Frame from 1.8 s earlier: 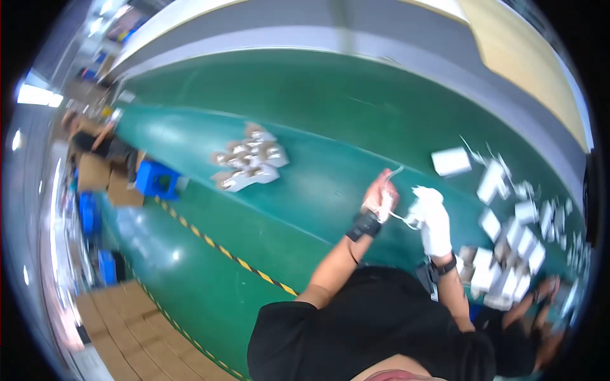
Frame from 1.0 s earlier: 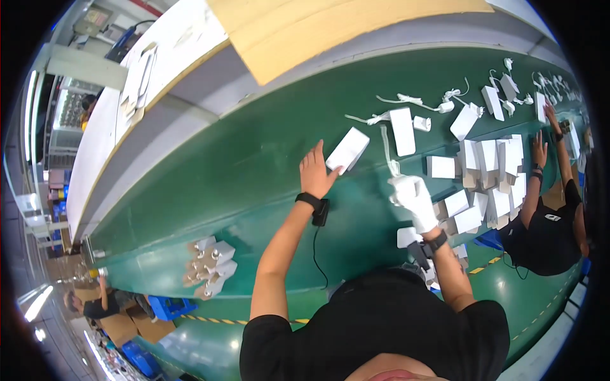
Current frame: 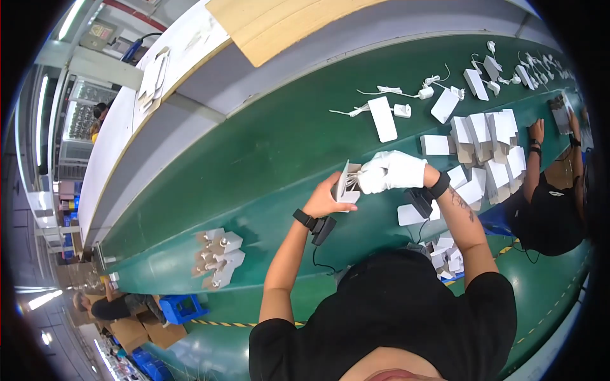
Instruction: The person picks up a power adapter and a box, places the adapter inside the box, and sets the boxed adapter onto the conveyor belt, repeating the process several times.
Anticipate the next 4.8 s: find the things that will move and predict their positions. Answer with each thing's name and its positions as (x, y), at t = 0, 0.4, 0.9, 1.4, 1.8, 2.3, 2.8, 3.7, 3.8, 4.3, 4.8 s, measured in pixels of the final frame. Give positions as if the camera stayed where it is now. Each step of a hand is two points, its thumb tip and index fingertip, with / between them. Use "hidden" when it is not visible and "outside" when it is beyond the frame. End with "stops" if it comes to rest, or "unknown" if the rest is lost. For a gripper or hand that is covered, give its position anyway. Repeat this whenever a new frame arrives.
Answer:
white power adapter: (368, 177) (316, 174) (272, 171) (232, 177) (229, 182) (223, 200) hidden hidden hidden hidden hidden
small white box: (348, 185) (356, 205) (270, 178) (231, 181) (227, 186) (222, 204) (216, 197) stops
white power adapter: (401, 110) (401, 110) (401, 110) (408, 117) (403, 117) (418, 107) (398, 116) (444, 145) (461, 148) (433, 138) (398, 185)
small white box: (382, 119) (382, 119) (382, 119) (382, 119) (382, 119) (382, 119) (382, 119) (347, 131) (350, 116) (369, 142) (381, 187)
left hand: (356, 211)/(351, 175) (369, 221)/(357, 193) (280, 177)/(258, 171) (239, 173)/(222, 181) (239, 178)/(220, 184) (234, 192)/(217, 201) (363, 190)/(384, 188) (352, 123)/(335, 133) (368, 117)/(336, 130) (367, 157)/(362, 129) (385, 214)/(380, 173)
right hand: (373, 187)/(366, 177) (364, 209)/(363, 202) (405, 121)/(411, 109) (411, 126)/(413, 108) (400, 124)/(406, 111) (424, 107)/(421, 102) (423, 105)/(413, 99) (439, 154)/(436, 142) (456, 159)/(453, 149) (446, 144)/(414, 137) (393, 194)/(392, 183)

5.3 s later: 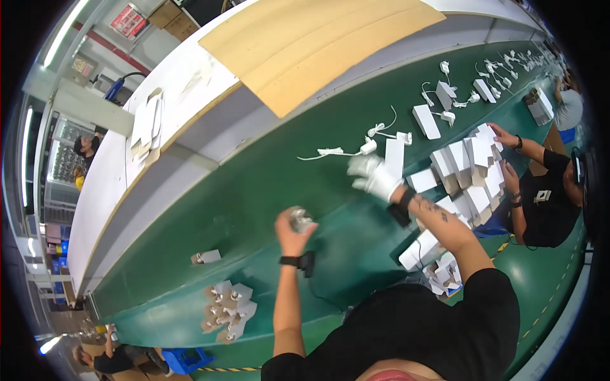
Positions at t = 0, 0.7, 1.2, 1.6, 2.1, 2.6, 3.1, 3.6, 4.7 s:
small white box: (300, 221) (218, 247) stops
white power adapter: (368, 147) (368, 164) (402, 241) (386, 244) (430, 187) (417, 205) (379, 239) hidden (269, 216)
small white box: (394, 156) (394, 156) (394, 156) (394, 156) (380, 167) (382, 205) (369, 244) (375, 254) (267, 219)
white power adapter: (404, 138) (404, 138) (404, 138) (404, 138) (404, 138) (404, 138) (404, 138) (404, 138) (358, 161)
left hand: (313, 227)/(295, 210) (359, 248)/(352, 235) (351, 230)/(361, 228) (335, 219)/(357, 211) (380, 170)/(376, 155) (385, 218)/(382, 190) (373, 254)/(367, 229) (373, 256)/(366, 236) (290, 217)/(271, 213)
right hand: (355, 189)/(352, 179) (357, 170)/(360, 161) (387, 250)/(385, 236) (394, 238)/(384, 227) (426, 196)/(420, 184) (428, 207)/(402, 197) (383, 238)/(377, 235) (384, 252)/(379, 251) (355, 168)/(360, 153)

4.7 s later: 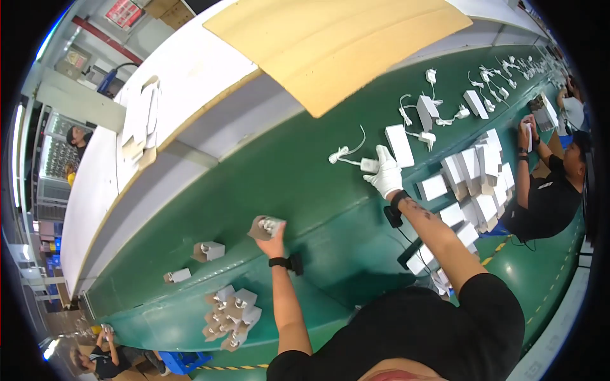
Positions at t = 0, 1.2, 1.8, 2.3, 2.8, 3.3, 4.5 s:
small white box: (267, 229) (257, 240) stops
white power adapter: (370, 166) (391, 264) (387, 240) (398, 229) (442, 189) (406, 210) (271, 200)
small white box: (399, 146) (399, 146) (399, 146) (399, 146) (378, 160) (404, 215) (259, 210)
white power adapter: (427, 138) (427, 138) (427, 138) (427, 138) (427, 138) (427, 138) (378, 166)
left hand: (291, 227)/(270, 222) (345, 231)/(351, 219) (371, 231)/(381, 219) (384, 213)/(393, 207) (363, 164)/(371, 142) (397, 234)/(396, 200) (286, 228)/(257, 223)
right hand: (364, 174)/(370, 157) (395, 261)/(381, 243) (391, 254)/(379, 236) (405, 242)/(396, 224) (445, 193)/(435, 184) (422, 218)/(411, 207) (374, 175)/(374, 169)

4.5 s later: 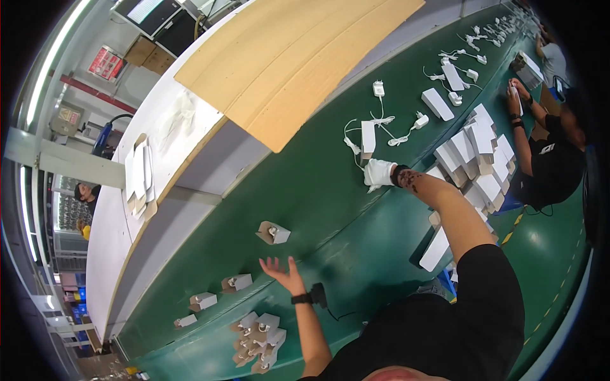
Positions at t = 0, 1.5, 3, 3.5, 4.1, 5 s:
white power adapter: (373, 174) (341, 325) (419, 204) (420, 202) (379, 259) (294, 217)
small white box: (368, 139) (368, 139) (368, 139) (347, 208) (364, 252) (296, 221)
white power adapter: (378, 89) (378, 89) (378, 89) (378, 89) (378, 89) (404, 113)
left hand: (292, 256)/(263, 256) (297, 266)/(297, 263) (315, 188)/(319, 169) (338, 213)/(340, 197) (368, 258)/(361, 237) (295, 228)/(271, 227)
right hand: (371, 184)/(370, 178) (338, 303)/(329, 294) (423, 201)/(411, 193) (431, 204)/(409, 201) (381, 257)/(372, 242) (366, 110)/(376, 108)

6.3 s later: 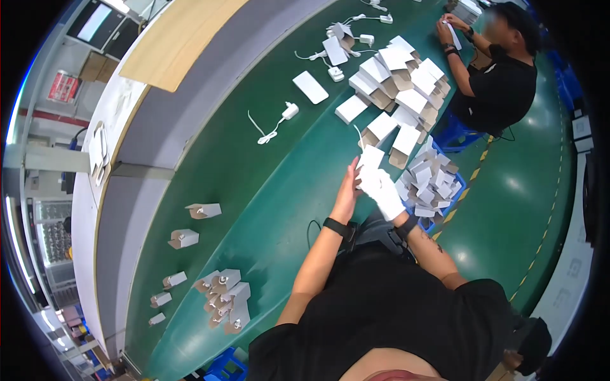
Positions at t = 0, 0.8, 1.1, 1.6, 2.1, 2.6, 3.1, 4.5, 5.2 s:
white power adapter: (367, 178) (409, 189) (337, 196) (295, 187) (249, 189) (215, 190) (211, 194) hidden hidden
small white box: (370, 160) (348, 177) (317, 202) (283, 195) (265, 189) (204, 189) (204, 205) stops
white power adapter: (290, 111) (290, 111) (290, 111) (290, 111) (290, 111) (270, 136) (299, 195) (322, 111) (319, 173)
small white box: (311, 88) (311, 88) (311, 88) (311, 88) (311, 88) (311, 88) (311, 88) (284, 126) (303, 178)
left hand: (353, 168)/(354, 159) (360, 190)/(354, 164) (333, 217)/(325, 182) (309, 203)/(290, 180) (294, 193)/(278, 181) (239, 186)/(220, 184) (259, 201)/(272, 191) (285, 128)/(292, 114) (318, 197)/(313, 163)
right hand: (359, 187)/(359, 170) (426, 192)/(397, 177) (351, 195)/(335, 184) (304, 191)/(304, 187) (286, 190)/(286, 186) (279, 140)/(267, 126) (300, 193)/(293, 181) (336, 108)/(318, 113) (332, 170)/(325, 171)

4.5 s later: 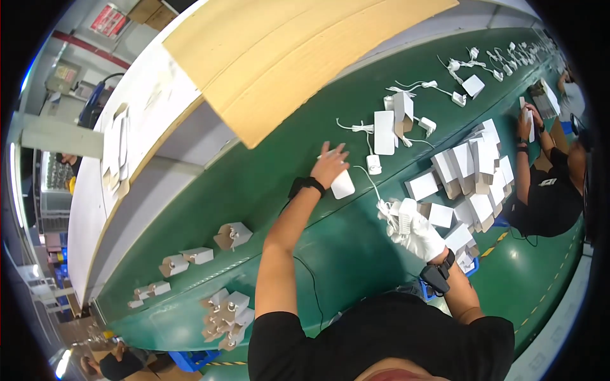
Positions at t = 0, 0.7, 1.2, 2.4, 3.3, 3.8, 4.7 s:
white power adapter: (400, 217) (368, 269) (364, 258) hidden hidden hidden hidden
small white box: (339, 179) (351, 270) (361, 270) (248, 217) stops
white power adapter: (374, 164) (374, 164) (374, 164) (380, 255) (431, 207) (418, 219) (363, 252)
small white box: (384, 132) (384, 132) (384, 132) (384, 132) (362, 152) (357, 197) (354, 254)
left hand: (336, 174)/(349, 163) (353, 282)/(360, 245) (367, 274)/(365, 244) (345, 221)/(359, 219) (348, 142)/(369, 130) (357, 212)/(354, 182) (368, 260)/(361, 232)
right hand: (417, 223)/(390, 203) (380, 272)/(372, 265) (366, 264)/(364, 257) (387, 269)/(385, 255) (444, 206)/(416, 194) (436, 213)/(405, 209) (366, 255)/(361, 250)

